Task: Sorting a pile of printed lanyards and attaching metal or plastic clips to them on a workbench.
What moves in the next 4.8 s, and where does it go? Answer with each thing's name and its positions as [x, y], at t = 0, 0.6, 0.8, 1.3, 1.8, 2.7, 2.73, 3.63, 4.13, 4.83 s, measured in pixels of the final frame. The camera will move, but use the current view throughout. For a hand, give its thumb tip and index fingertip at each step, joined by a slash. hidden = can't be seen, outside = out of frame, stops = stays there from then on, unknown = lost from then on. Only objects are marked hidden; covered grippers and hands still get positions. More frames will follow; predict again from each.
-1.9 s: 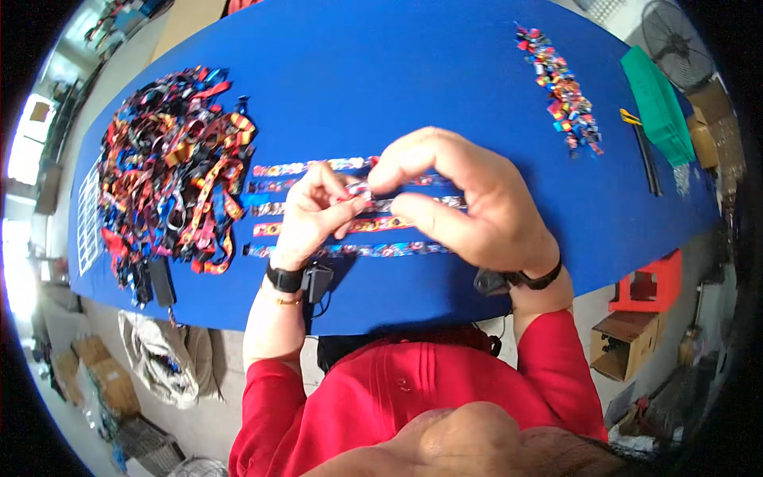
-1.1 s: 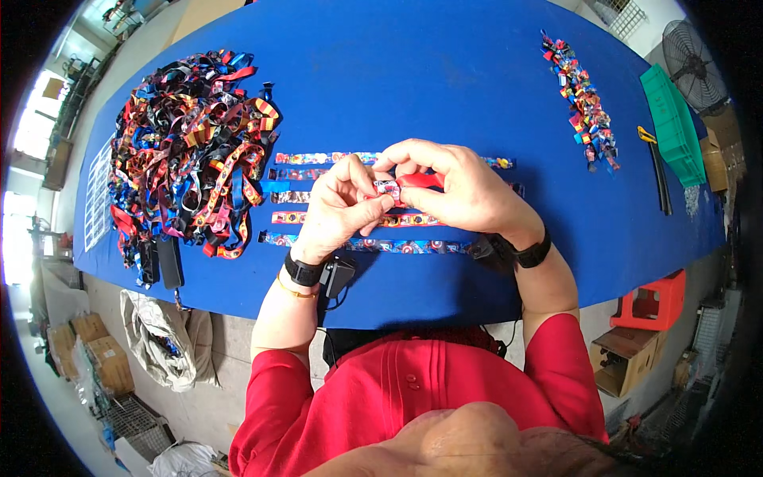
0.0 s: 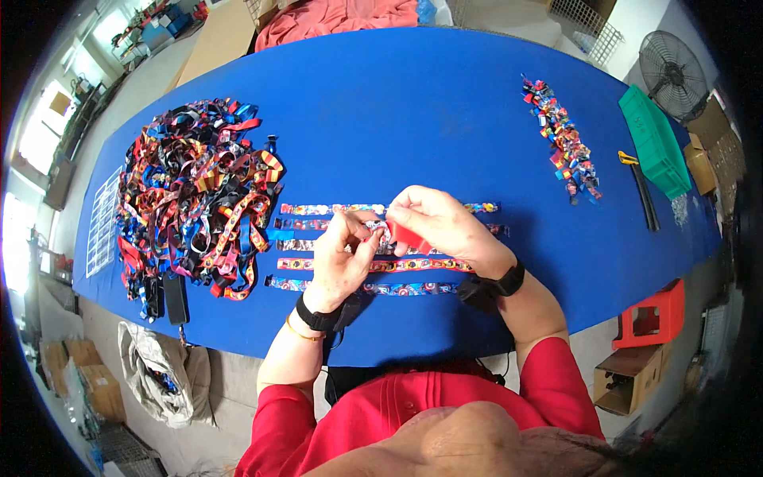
left hand: [378, 233]/[362, 236] [376, 233]/[366, 234] [378, 235]/[369, 235] [382, 244]/[373, 247] [379, 244]/[374, 247] [376, 240]/[369, 243] [374, 239]/[368, 242] [368, 241]/[364, 247] stops
right hand: [393, 208]/[389, 220] [387, 219]/[391, 227] [388, 219]/[393, 228] [390, 222]/[394, 237] [393, 218]/[395, 239] [393, 231]/[392, 235] [392, 230]/[391, 234] [390, 229]/[387, 229] [398, 237]/[397, 233] [395, 228]/[394, 228]

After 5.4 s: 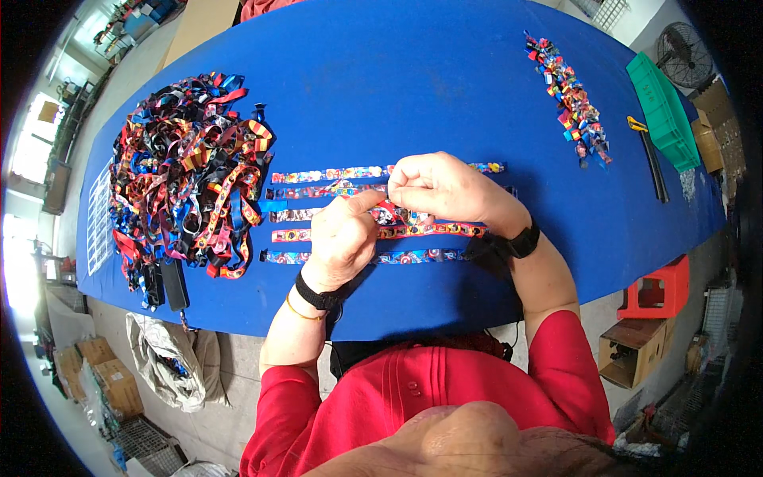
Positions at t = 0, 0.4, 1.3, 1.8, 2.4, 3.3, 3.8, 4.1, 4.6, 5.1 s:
red-backed cartoon print lanyard strap: [384, 213] [387, 218] [387, 208] [382, 200] [385, 198] [382, 184] [379, 181] [386, 180] [386, 188] [391, 189]
left hand: [364, 222]/[366, 227] [371, 220]/[371, 224] [391, 223]/[374, 220] [386, 212]/[368, 211] [384, 212]/[371, 211] [377, 197]/[367, 195] [378, 193]/[373, 181] [377, 197]/[380, 180] [374, 195]/[372, 185] [370, 193]/[378, 183]
right hand: [392, 196]/[393, 201] [401, 212]/[400, 208] [398, 196]/[406, 192] [397, 193]/[405, 190] [397, 180]/[405, 179] [399, 171]/[392, 169] [397, 168]/[390, 165] [399, 169]/[393, 164] stops

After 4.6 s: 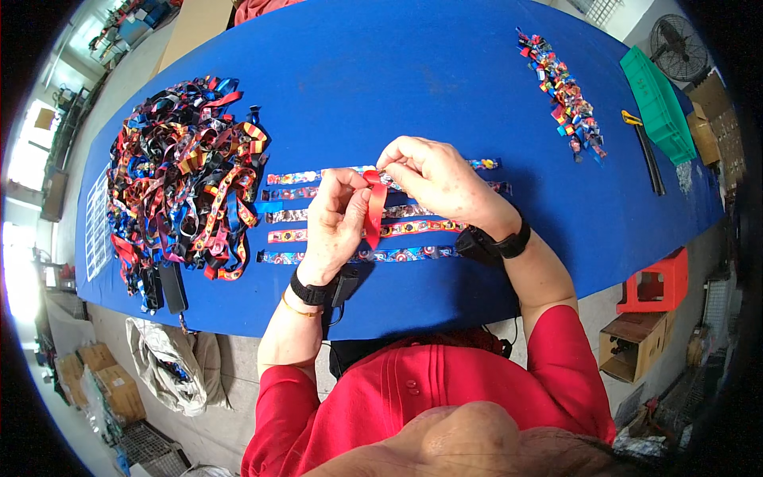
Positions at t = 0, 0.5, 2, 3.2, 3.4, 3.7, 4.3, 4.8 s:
red-backed cartoon print lanyard strap: [380, 186] [385, 187] [375, 189] [382, 203] [382, 201] [384, 198] [387, 199] [394, 205]
left hand: [369, 194]/[367, 184] [364, 192]/[373, 181] [361, 183]/[355, 185] [373, 197]/[356, 200] [375, 203]/[357, 204] [372, 203]/[355, 203] [378, 207]/[357, 208] [385, 213]/[363, 212]
right hand: [392, 166]/[387, 163] [394, 163]/[391, 162] [383, 173]/[381, 170] [395, 186]/[395, 182] [396, 183]/[395, 177] [391, 182]/[392, 167] [394, 177]/[397, 168] [393, 188]/[397, 179]

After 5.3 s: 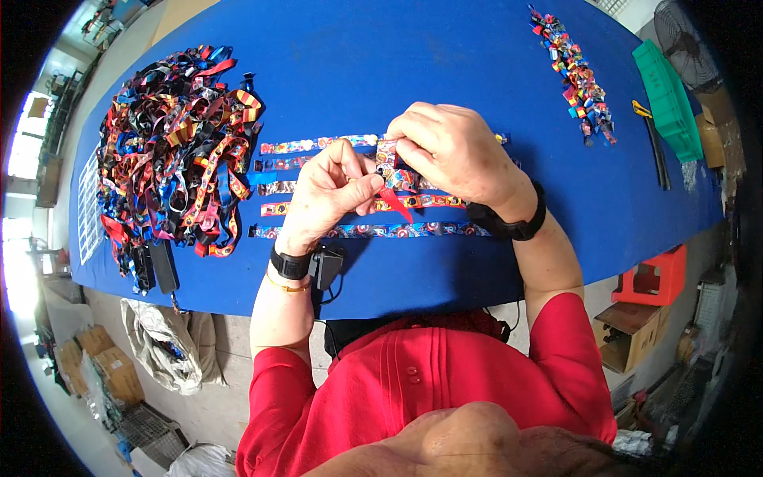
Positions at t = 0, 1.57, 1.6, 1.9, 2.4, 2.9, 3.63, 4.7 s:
red-backed cartoon print lanyard strap: [392, 173] [417, 213] [418, 212] [416, 211] [411, 218] [413, 219] [409, 255] [401, 273]
left hand: [380, 182]/[355, 181] [402, 217]/[395, 211] [401, 214]/[395, 210] [393, 212]/[392, 211] [383, 216]/[384, 209] [385, 230]/[376, 217] [386, 235]/[389, 250] [393, 270]/[396, 271]
right hand: [400, 144]/[401, 136] [427, 206]/[425, 201] [428, 204]/[426, 200] [433, 199]/[429, 203] [431, 200]/[426, 203] [432, 220]/[438, 213] [426, 218]/[429, 222] [410, 260]/[414, 252]

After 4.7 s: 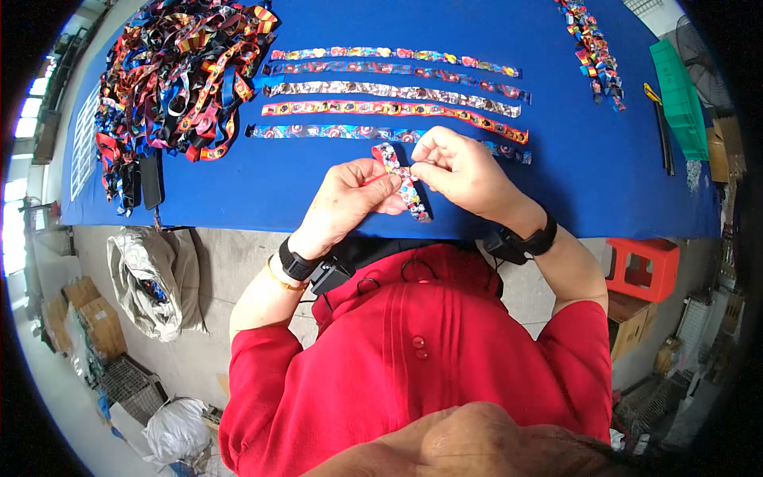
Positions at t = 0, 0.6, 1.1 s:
left hand: [395, 177]/[398, 181] [338, 185]/[340, 188] [371, 179]/[372, 160]
right hand: [414, 168]/[419, 162] [437, 165]/[440, 143] [431, 202]/[400, 185]

